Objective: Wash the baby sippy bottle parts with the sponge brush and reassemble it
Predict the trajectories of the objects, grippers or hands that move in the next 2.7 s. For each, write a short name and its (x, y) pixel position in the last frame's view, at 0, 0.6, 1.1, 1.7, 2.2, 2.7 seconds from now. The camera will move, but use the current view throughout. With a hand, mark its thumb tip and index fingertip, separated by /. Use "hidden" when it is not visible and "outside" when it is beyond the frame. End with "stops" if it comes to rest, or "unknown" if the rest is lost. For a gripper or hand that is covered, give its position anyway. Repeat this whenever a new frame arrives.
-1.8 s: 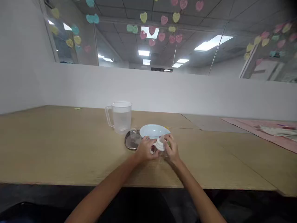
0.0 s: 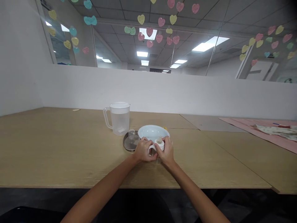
clear dome bottle cap: (132, 136) (133, 135) (133, 135) (148, 131) (160, 139) (158, 140)
left hand: (156, 154)/(152, 151) (145, 137)/(144, 136) (134, 135)/(132, 130) (149, 136)/(144, 128) (157, 143)/(159, 133) (156, 144)/(158, 134)
right hand: (156, 144)/(160, 143) (156, 145)/(158, 142) (156, 145)/(158, 142) (154, 145)/(157, 140) (155, 145)/(161, 133) (155, 145)/(160, 134)

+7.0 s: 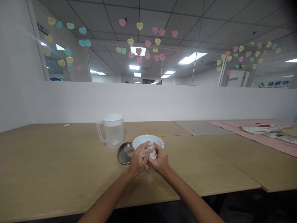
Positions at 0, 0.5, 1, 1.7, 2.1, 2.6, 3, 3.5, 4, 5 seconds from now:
clear dome bottle cap: (151, 149) (152, 149) (152, 147) (163, 143) (160, 142) hidden hidden hidden hidden hidden
left hand: (148, 152)/(150, 143) (150, 153)/(149, 143) (153, 162)/(147, 142) stops
right hand: (149, 154)/(153, 143) (150, 153)/(151, 144) (152, 154)/(153, 142) (158, 150)/(166, 139) (161, 145)/(162, 136) (156, 147)/(152, 150) (153, 153)/(152, 149) (151, 154)/(152, 151) (152, 154)/(151, 152) (160, 146)/(157, 141)

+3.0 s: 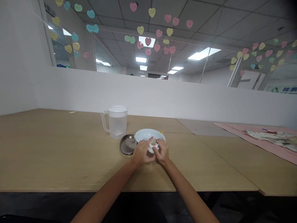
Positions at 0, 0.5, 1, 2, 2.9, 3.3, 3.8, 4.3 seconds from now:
white screw collar ring: (154, 146) (153, 145) (153, 145) (153, 144) (154, 142) (161, 134) (161, 136) (169, 134)
translucent silicone nipple: (154, 142) (154, 141) (154, 142) (153, 141) (154, 138) (163, 131) (164, 133) (173, 134)
right hand: (154, 146)/(153, 143) (152, 147)/(153, 145) (153, 147)/(152, 146) (162, 141)/(159, 136) (152, 145)/(153, 137) (159, 137)/(162, 132) (160, 139)/(162, 132) (167, 135)/(169, 134)

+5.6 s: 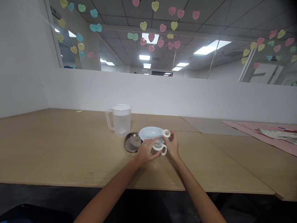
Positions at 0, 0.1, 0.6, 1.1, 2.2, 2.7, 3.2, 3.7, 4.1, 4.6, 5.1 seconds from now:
white screw collar ring: (166, 134) (165, 135) (170, 134) (166, 136) hidden (167, 136) (168, 136) (171, 137) (169, 137) (166, 138) (165, 140)
translucent silicone nipple: (167, 133) (167, 132) (174, 133) (170, 134) hidden (168, 136) (168, 136) hidden hidden hidden hidden
left hand: (161, 152)/(160, 139) (161, 152)/(160, 140) (161, 152)/(160, 140) (161, 152)/(160, 140) (161, 152)/(160, 141) (161, 152)/(160, 141) (160, 152)/(160, 141) (161, 152)/(160, 141) (161, 152)/(160, 141) (161, 154)/(157, 138) (126, 130)/(120, 125)
right hand: (163, 136)/(168, 131) (162, 136)/(167, 132) (169, 134)/(169, 136) (165, 135)/(167, 135) unknown

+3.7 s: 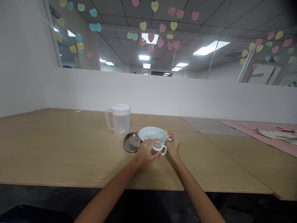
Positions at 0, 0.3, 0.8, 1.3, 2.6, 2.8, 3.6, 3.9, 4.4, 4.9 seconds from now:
white screw collar ring: (170, 137) (169, 137) (166, 138) (165, 140) (158, 138) stops
clear plastic pitcher with white lid: (121, 120) (121, 120) (121, 120) (121, 120) hidden hidden (128, 127) (128, 127) (128, 129) (127, 127)
left hand: (161, 152)/(160, 141) (160, 152)/(160, 141) (161, 154)/(157, 138) (125, 130)/(120, 125) unknown
right hand: (167, 139)/(167, 134) (168, 139)/(168, 132) (163, 138)/(169, 132) (162, 139)/(162, 137) (160, 143)/(159, 145) (160, 142)/(160, 144) stops

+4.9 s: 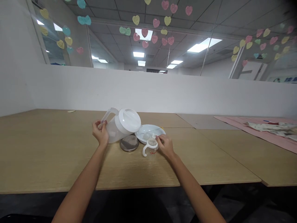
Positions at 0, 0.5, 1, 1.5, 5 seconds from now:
clear plastic pitcher with white lid: (122, 126) (122, 126) (127, 129) (128, 129) (108, 125)
left hand: (106, 122)/(101, 122) (105, 121)/(101, 122) (111, 121)/(106, 120) (112, 121)/(106, 121) (135, 180)/(139, 185)
right hand: (157, 137)/(158, 143) (157, 137)/(158, 143) (157, 137)/(157, 143) (157, 137)/(157, 143) (170, 160)/(167, 157)

